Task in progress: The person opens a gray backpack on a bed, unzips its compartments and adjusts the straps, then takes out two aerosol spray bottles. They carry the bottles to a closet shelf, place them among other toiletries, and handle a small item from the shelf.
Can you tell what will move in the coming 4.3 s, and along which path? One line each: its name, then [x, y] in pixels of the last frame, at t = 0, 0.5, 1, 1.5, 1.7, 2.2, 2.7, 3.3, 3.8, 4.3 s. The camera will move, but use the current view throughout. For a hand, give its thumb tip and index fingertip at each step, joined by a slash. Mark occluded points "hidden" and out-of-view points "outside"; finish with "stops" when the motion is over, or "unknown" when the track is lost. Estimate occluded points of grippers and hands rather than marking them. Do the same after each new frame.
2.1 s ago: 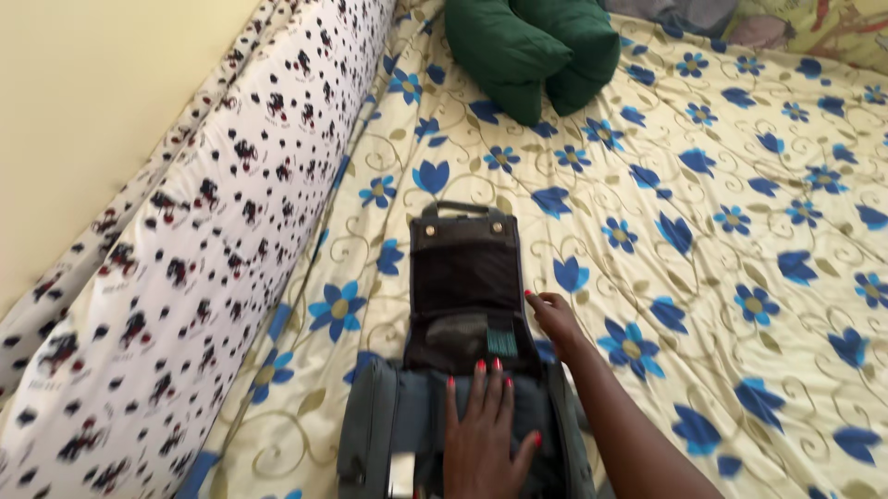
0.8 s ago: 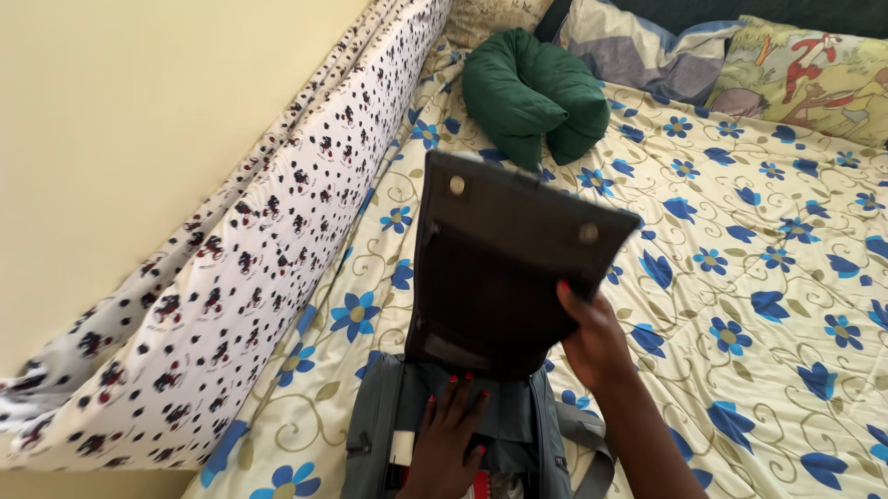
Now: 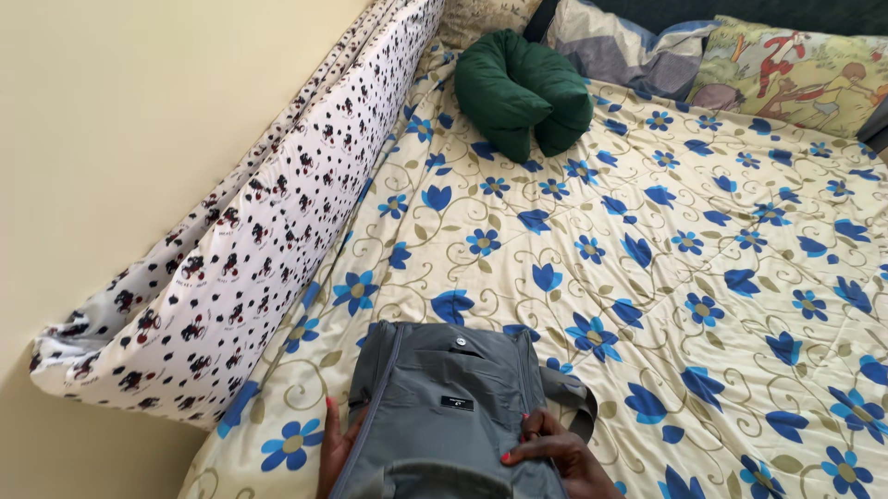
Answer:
gray backpack: [450, 413] [448, 434] [446, 440] [438, 437] [438, 429] [440, 402] [442, 385] stops
left hand: [336, 402]/[387, 398] [396, 452]/[407, 443] [397, 443]/[387, 429] [433, 362]/[441, 349] [444, 359]/[452, 350] [442, 348]/[448, 337] [443, 338]/[452, 328] [440, 335]/[448, 332] [439, 338]/[448, 335] [429, 354]/[432, 338]
right hand: [519, 479]/[508, 463] outside [516, 498]/[490, 486] [450, 429]/[450, 391] [453, 404]/[454, 390] [459, 359]/[454, 344] [465, 353]/[468, 342] [459, 344]/[462, 337] [457, 346]/[461, 338] [482, 344]/[492, 345]

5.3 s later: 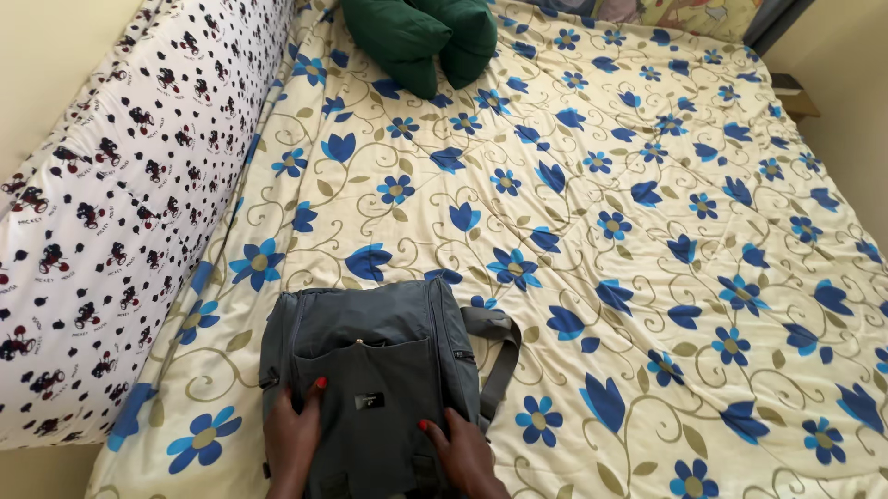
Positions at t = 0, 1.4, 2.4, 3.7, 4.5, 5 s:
left hand: [321, 380]/[291, 387] [408, 397]/[419, 342] [414, 422]/[419, 361] [434, 367]/[449, 341] [447, 427]/[464, 420] [451, 439]/[466, 430]
right hand: [427, 423]/[445, 418] [435, 321]/[440, 294] [428, 295]/[406, 287] [439, 297]/[432, 288] [444, 337]/[449, 328] [437, 342]/[447, 319]

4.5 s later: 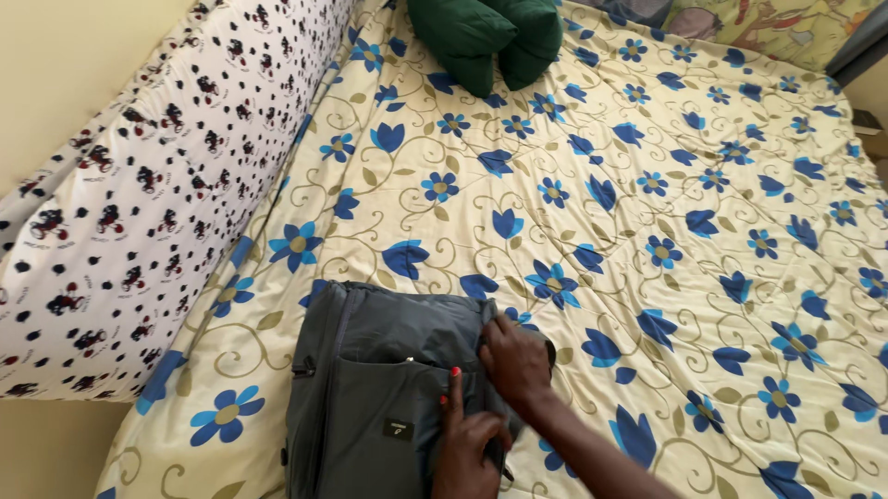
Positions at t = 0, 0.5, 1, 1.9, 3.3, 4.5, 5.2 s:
left hand: [481, 446]/[500, 442] [485, 459]/[502, 452] [477, 337]/[484, 296] [482, 325]/[481, 310] [468, 410]/[488, 405] [460, 402]/[469, 415] [442, 360]/[450, 340]
right hand: [485, 349]/[491, 340] [477, 353]/[491, 330] [484, 348]/[485, 330] [484, 366]/[480, 350] [470, 458]/[467, 446] [467, 488]/[458, 491] [534, 471]/[523, 472]

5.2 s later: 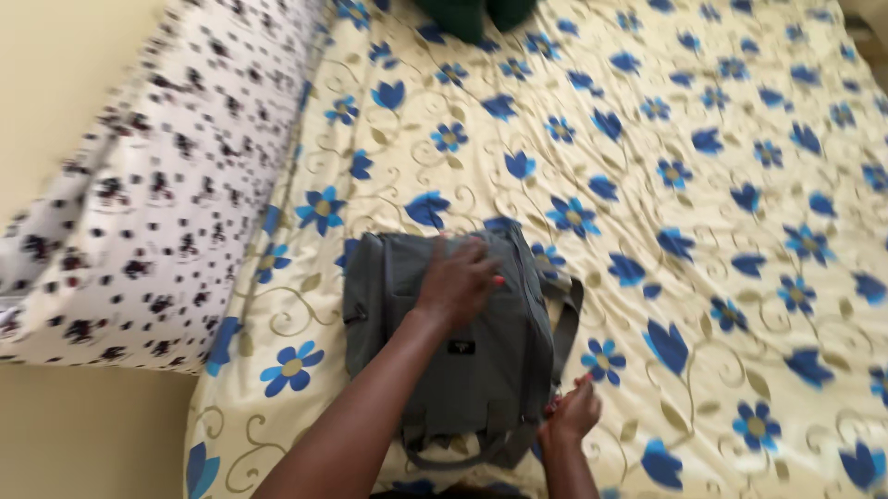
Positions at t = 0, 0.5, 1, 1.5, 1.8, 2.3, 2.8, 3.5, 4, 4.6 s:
left hand: [492, 282]/[497, 263] [353, 266]/[349, 249] [362, 242]/[359, 244] [378, 224]/[355, 246] [377, 228]/[367, 239] [376, 227]/[365, 236] [380, 238]/[361, 252] [391, 315]/[374, 321] [390, 317]/[376, 322] [532, 301]/[523, 297]
right hand: [585, 379]/[575, 381] [404, 215]/[401, 217] [377, 236]/[372, 225] [388, 227]/[389, 219] [377, 226]/[374, 218] [368, 274]/[358, 266] [375, 348]/[370, 344] [390, 414]/[380, 408] [390, 450]/[400, 454] [566, 308]/[560, 308]

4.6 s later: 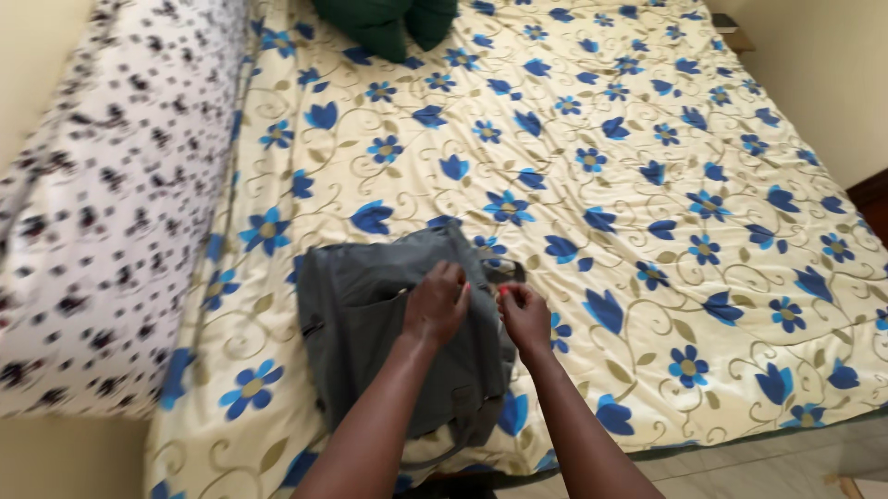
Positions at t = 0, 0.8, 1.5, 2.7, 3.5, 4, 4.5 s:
gray backpack: [402, 333] [415, 325] [415, 321] [402, 328] [396, 317] [389, 319] [389, 319]
left hand: [467, 285]/[459, 283] [476, 262]/[459, 243] [471, 262]/[460, 249] [469, 262]/[461, 250] [253, 321]/[256, 316] [309, 328]/[315, 335] [313, 331]/[291, 319]
right hand: [503, 289]/[498, 291] [485, 291]/[480, 299] [474, 284]/[480, 297] [481, 303]/[484, 314] [339, 280]/[337, 285] [296, 324]/[297, 314] [312, 307]/[312, 304]

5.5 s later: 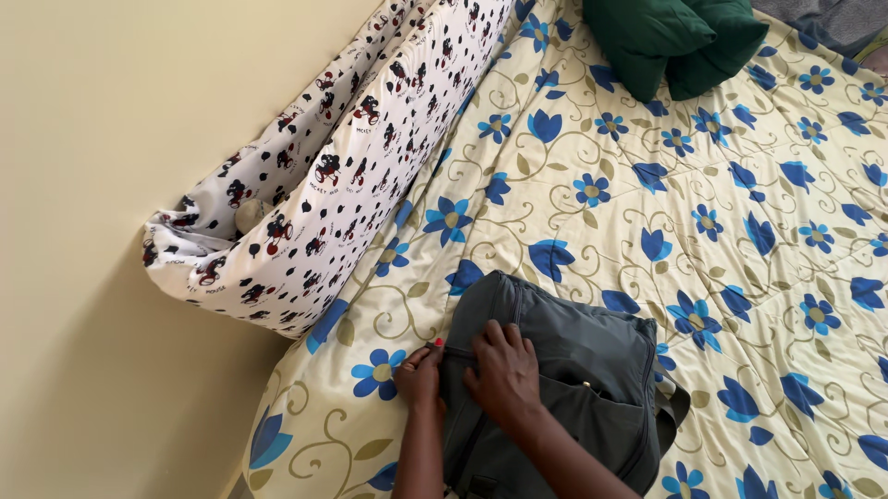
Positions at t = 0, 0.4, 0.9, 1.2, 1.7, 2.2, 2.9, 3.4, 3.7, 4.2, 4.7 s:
gray backpack: [548, 394] [549, 392] [549, 399] [539, 400] [535, 396] [535, 392] [531, 395] [547, 395] [589, 377] [635, 333] [642, 329]
left hand: [439, 343]/[437, 343] [446, 341]/[446, 347] [439, 377]/[422, 363] [428, 442]/[422, 455] [456, 451]/[419, 439] outside/[454, 476] [451, 445]/[421, 447] [452, 451]/[435, 459] [489, 395]/[461, 406] [522, 267]/[506, 282] [519, 250]/[497, 265]
right hand: [470, 371]/[477, 351] [476, 367]/[481, 359] [488, 410]/[495, 405] outside outside outside outside/[603, 488] outside/[617, 497] [697, 460]/[693, 463] [749, 364]/[757, 364] [729, 339]/[723, 336]

